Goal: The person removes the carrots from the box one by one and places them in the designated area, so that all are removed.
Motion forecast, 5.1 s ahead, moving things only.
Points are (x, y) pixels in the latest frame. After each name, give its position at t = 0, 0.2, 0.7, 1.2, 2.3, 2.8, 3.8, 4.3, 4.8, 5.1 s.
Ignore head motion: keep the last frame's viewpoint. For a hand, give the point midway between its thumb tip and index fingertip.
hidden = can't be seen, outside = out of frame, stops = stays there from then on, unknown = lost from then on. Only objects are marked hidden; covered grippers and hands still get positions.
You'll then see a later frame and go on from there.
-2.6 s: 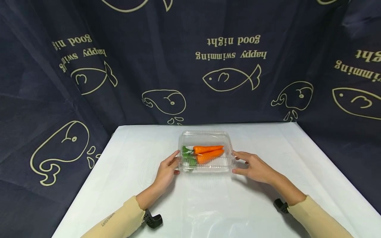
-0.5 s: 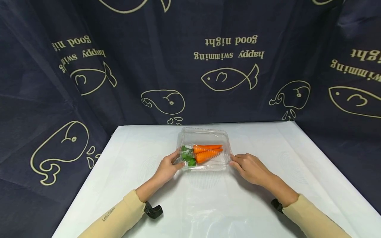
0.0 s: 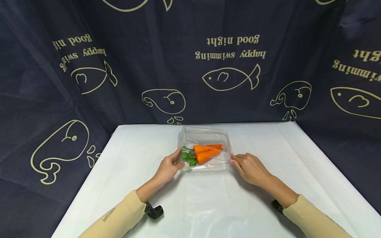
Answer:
right hand: (231, 160) (231, 160) (230, 160) (228, 158) (231, 155) (231, 157) (234, 153) (236, 142) (236, 126) (235, 120)

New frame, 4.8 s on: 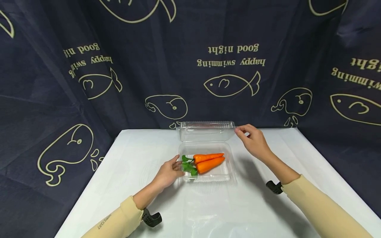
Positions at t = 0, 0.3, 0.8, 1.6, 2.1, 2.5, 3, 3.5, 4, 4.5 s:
left hand: (182, 165) (182, 165) (182, 165) (181, 167) (182, 170) (182, 171) stops
right hand: (236, 131) (236, 124) (234, 119) (231, 122) (230, 128) (230, 133) (231, 137) (229, 143) stops

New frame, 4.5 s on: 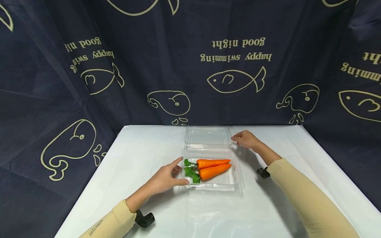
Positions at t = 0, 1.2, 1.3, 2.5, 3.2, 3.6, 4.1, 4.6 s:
right hand: (233, 138) (222, 144) (220, 144) (207, 156) (208, 159) (209, 162) stops

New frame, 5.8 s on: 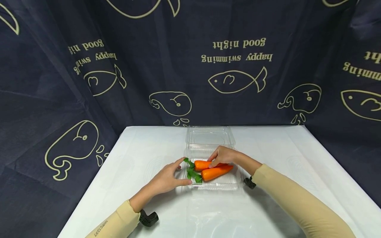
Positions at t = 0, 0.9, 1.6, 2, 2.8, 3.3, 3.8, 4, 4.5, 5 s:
orange carrot with green leaves: (207, 165) (208, 165) (209, 162) (209, 159) (211, 157) (215, 155) (222, 152) (226, 150) (236, 145) (247, 142)
right hand: (209, 165) (210, 166) (211, 162) (211, 160) (213, 158) (217, 156) (224, 153) (228, 151) (239, 146) (249, 144)

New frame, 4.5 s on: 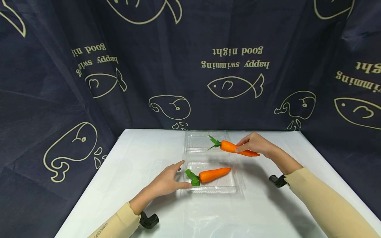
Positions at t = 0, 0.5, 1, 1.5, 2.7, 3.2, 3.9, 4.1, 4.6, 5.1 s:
orange carrot with green leaves: (235, 149) (245, 146) (256, 143) (263, 144) (277, 146) (279, 147) (280, 149) stops
right hand: (237, 150) (247, 148) (257, 146) (265, 146) (284, 148) (287, 149) (290, 152) stops

